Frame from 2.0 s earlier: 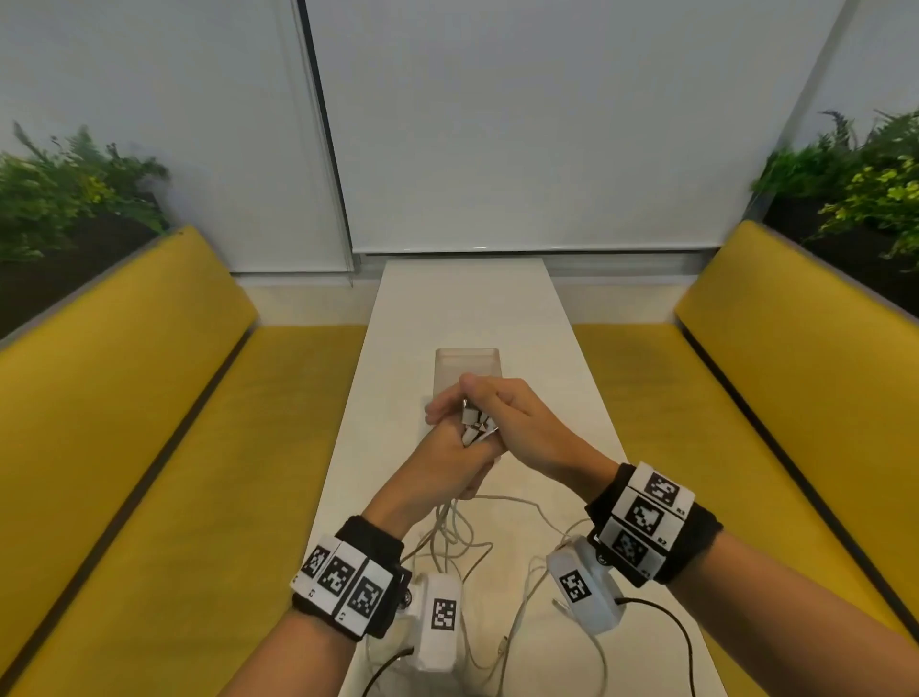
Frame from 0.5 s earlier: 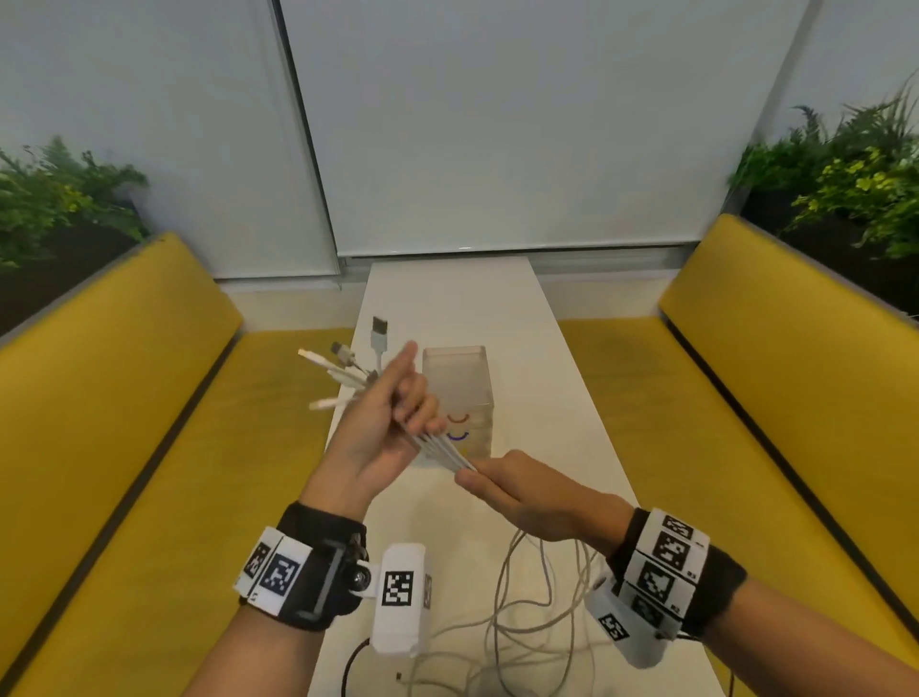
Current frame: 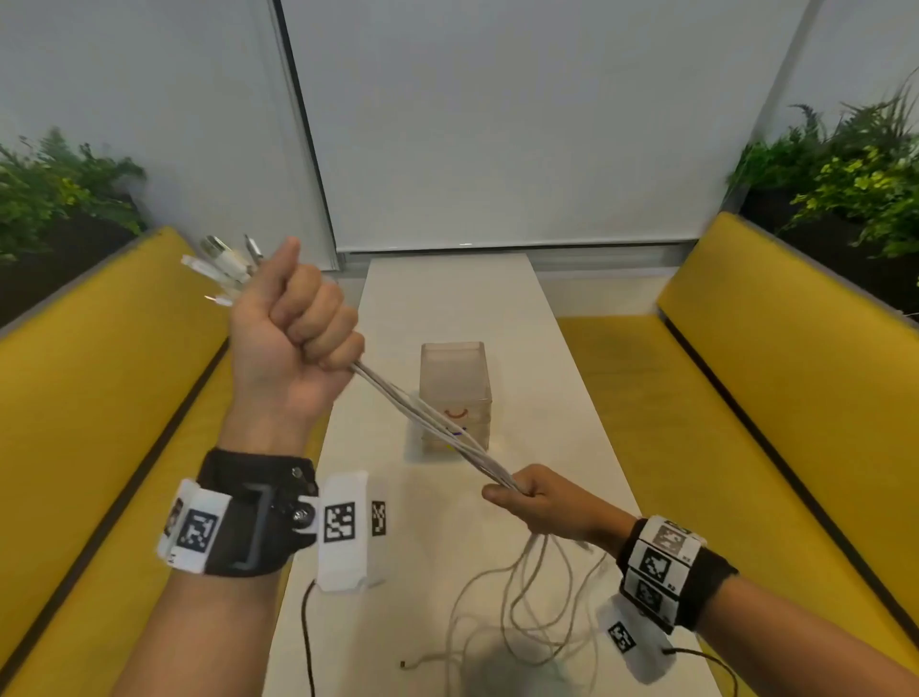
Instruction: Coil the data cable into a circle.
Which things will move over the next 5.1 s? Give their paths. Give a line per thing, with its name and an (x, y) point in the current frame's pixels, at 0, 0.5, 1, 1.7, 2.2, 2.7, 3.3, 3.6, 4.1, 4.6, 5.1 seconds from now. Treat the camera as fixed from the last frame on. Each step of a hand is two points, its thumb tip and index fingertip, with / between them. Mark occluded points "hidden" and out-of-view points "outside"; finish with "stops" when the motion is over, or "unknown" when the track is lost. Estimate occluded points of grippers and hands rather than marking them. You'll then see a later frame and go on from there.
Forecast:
bundle of white data cables: (481, 460) (443, 427) (488, 447) (454, 418) (444, 422) (503, 460) (483, 423) (472, 417) (464, 421) (445, 416) (445, 406)
left hand: (303, 248)/(287, 326) (266, 247)/(252, 318) (429, 305)/(404, 358) (312, 290)/(298, 342) (410, 284)/(381, 334) (532, 478)/(465, 506) (495, 425)/(499, 419) (507, 421)/(508, 425) (488, 418)/(497, 414) (459, 419)/(464, 444) (440, 376)/(475, 396)
right hand: (482, 491)/(531, 512) (590, 540)/(587, 457) (458, 465)/(498, 477) (605, 507)/(612, 432) (426, 443)/(470, 463) (478, 446)/(495, 442) (475, 395)/(493, 419) (465, 389)/(487, 415) (455, 394)/(473, 410) (456, 420)/(463, 429) (445, 413)/(434, 400)

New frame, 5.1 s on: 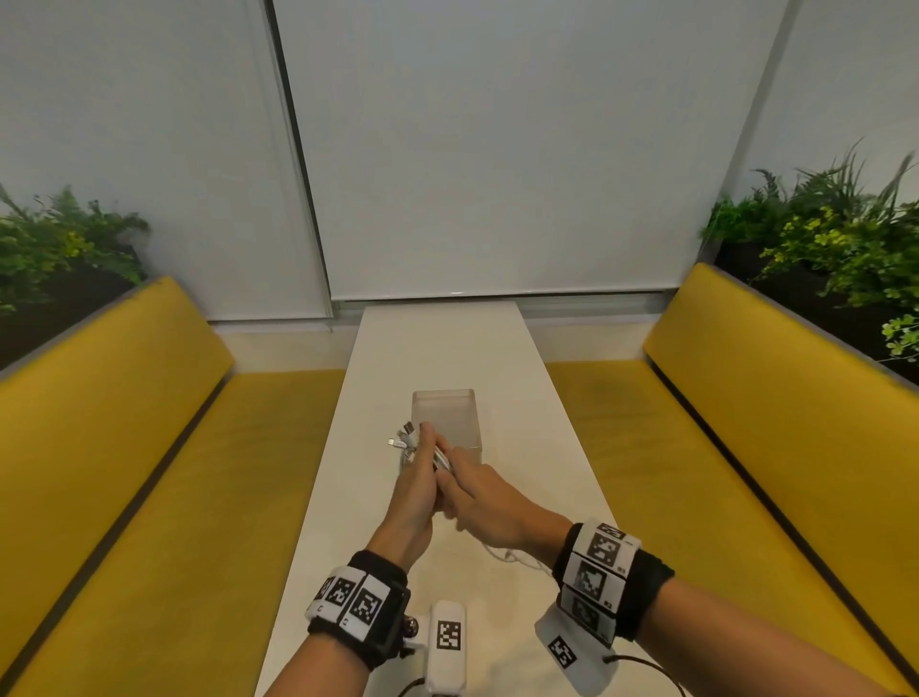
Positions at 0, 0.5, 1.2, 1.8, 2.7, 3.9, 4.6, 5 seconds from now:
bundle of white data cables: (435, 457) (443, 481) (472, 486) (436, 430) (422, 433) (417, 428) (399, 390) (444, 429)
left hand: (430, 426)/(464, 446) (407, 361)/(424, 414) (487, 499)/(482, 528) (429, 401)/(454, 435) (414, 368)/(429, 416) (437, 435)/(428, 465) (430, 381)/(436, 381) (445, 438)/(458, 457)
right hand: (434, 464)/(424, 451) (436, 498)/(472, 533) (482, 480)/(480, 496) (454, 420)/(453, 450) (417, 482)/(447, 519) (468, 445)/(487, 472) (411, 476)/(415, 506) (445, 486)/(454, 502)

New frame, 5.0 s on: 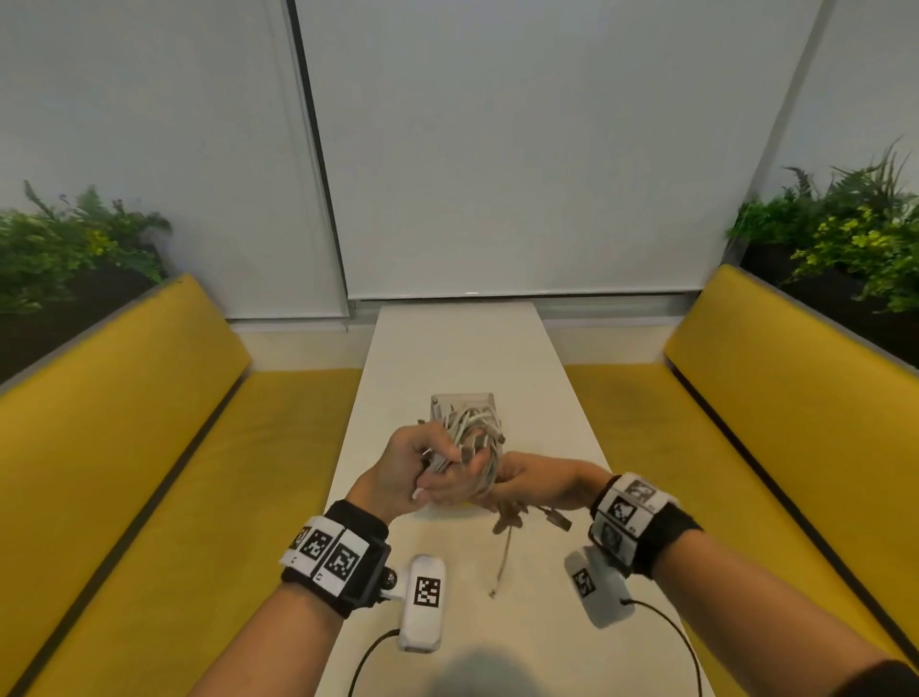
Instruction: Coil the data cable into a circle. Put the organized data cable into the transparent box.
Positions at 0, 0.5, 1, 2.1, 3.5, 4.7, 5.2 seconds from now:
bundle of white data cables: (470, 438) (513, 496) (490, 476) (510, 401) (494, 395) (427, 454) (403, 488)
left hand: (474, 451)/(487, 470) (511, 547)/(510, 547) (510, 536)/(514, 524) (521, 436)/(517, 440) (470, 374)/(494, 392) (414, 428)/(418, 467) (387, 459)/(389, 499)
right hand: (469, 497)/(478, 513) (476, 452)/(485, 499) (493, 446)/(492, 469) (544, 384)/(535, 381) (526, 395)/(518, 386) (484, 447)/(469, 462) (460, 475)/(456, 475)

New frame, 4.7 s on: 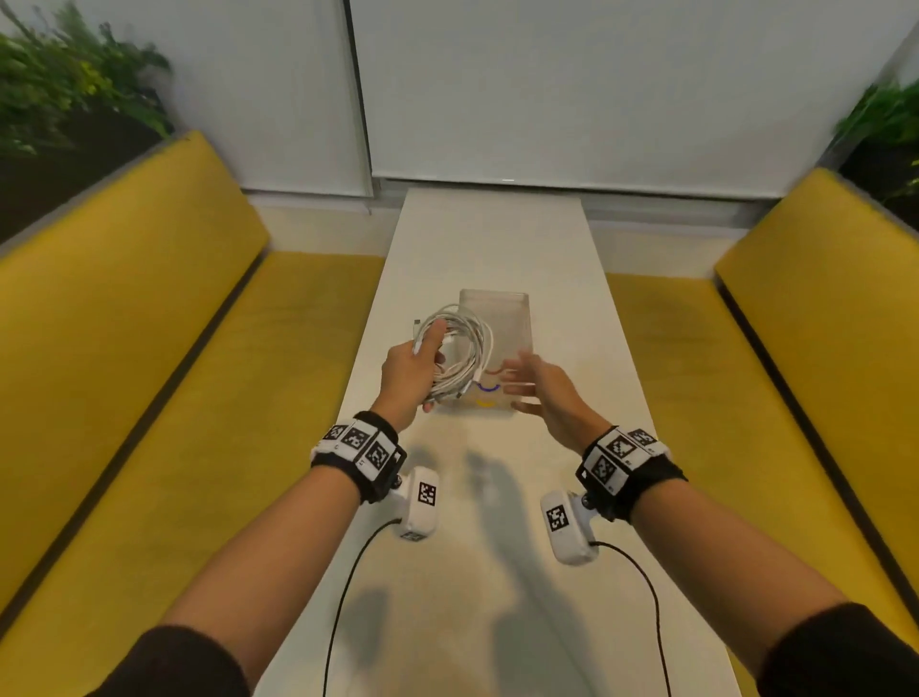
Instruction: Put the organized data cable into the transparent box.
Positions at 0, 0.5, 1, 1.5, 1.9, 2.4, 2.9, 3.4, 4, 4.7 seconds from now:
bundle of white data cables: (455, 352) (426, 384) (439, 383) (507, 368) (512, 388) (514, 384) (507, 381) (509, 382) (519, 384) (505, 382)
transparent box drawer: (495, 365) (491, 366) (497, 374) (509, 393) (510, 394) (514, 392) (511, 392) (508, 391) (515, 393) (504, 392)
left hand: (444, 323)/(444, 365) (411, 353)/(411, 394) (422, 348)/(422, 369) (515, 372)/(500, 357) (475, 413)/(499, 396) (513, 406)/(506, 389) (493, 392)/(497, 377) (490, 401)/(503, 367) (496, 378)/(498, 374) (492, 396)/(473, 391)
right hand: (519, 351)/(499, 365) (486, 376)/(481, 376) (485, 385)/(488, 388) (489, 408)/(490, 408) (506, 422)/(503, 411) (506, 422)/(502, 415) (504, 419)/(499, 414) (498, 418)/(496, 414) (499, 423)/(493, 418) (502, 414)/(502, 414)

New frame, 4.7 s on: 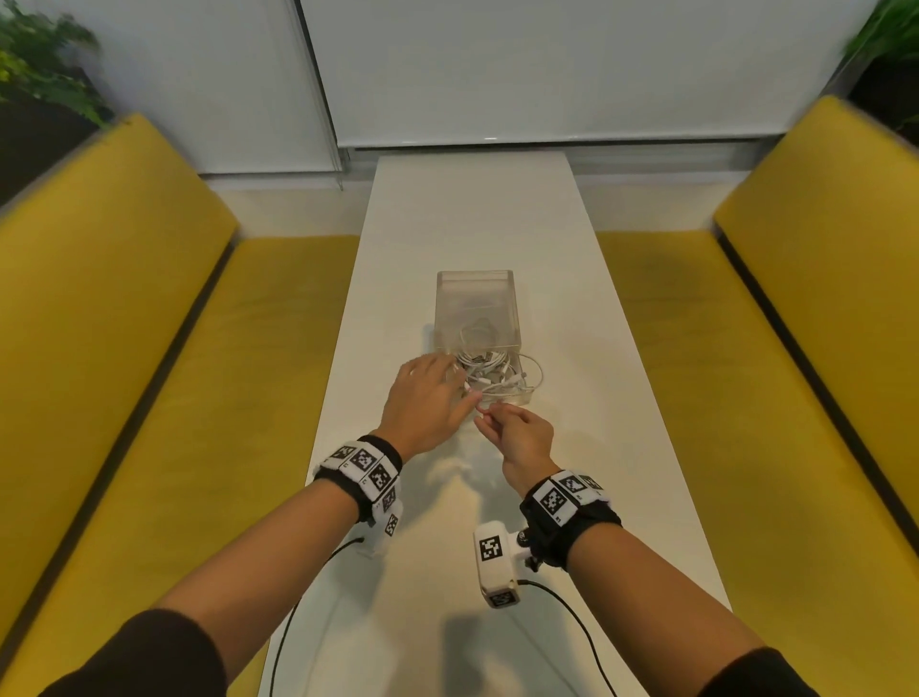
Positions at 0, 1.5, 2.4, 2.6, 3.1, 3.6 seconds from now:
left hand: (478, 394)/(458, 386) (493, 396)/(506, 383) (461, 402)/(501, 376) (467, 414)/(495, 397) (469, 385)/(484, 368) (463, 387)/(474, 366)

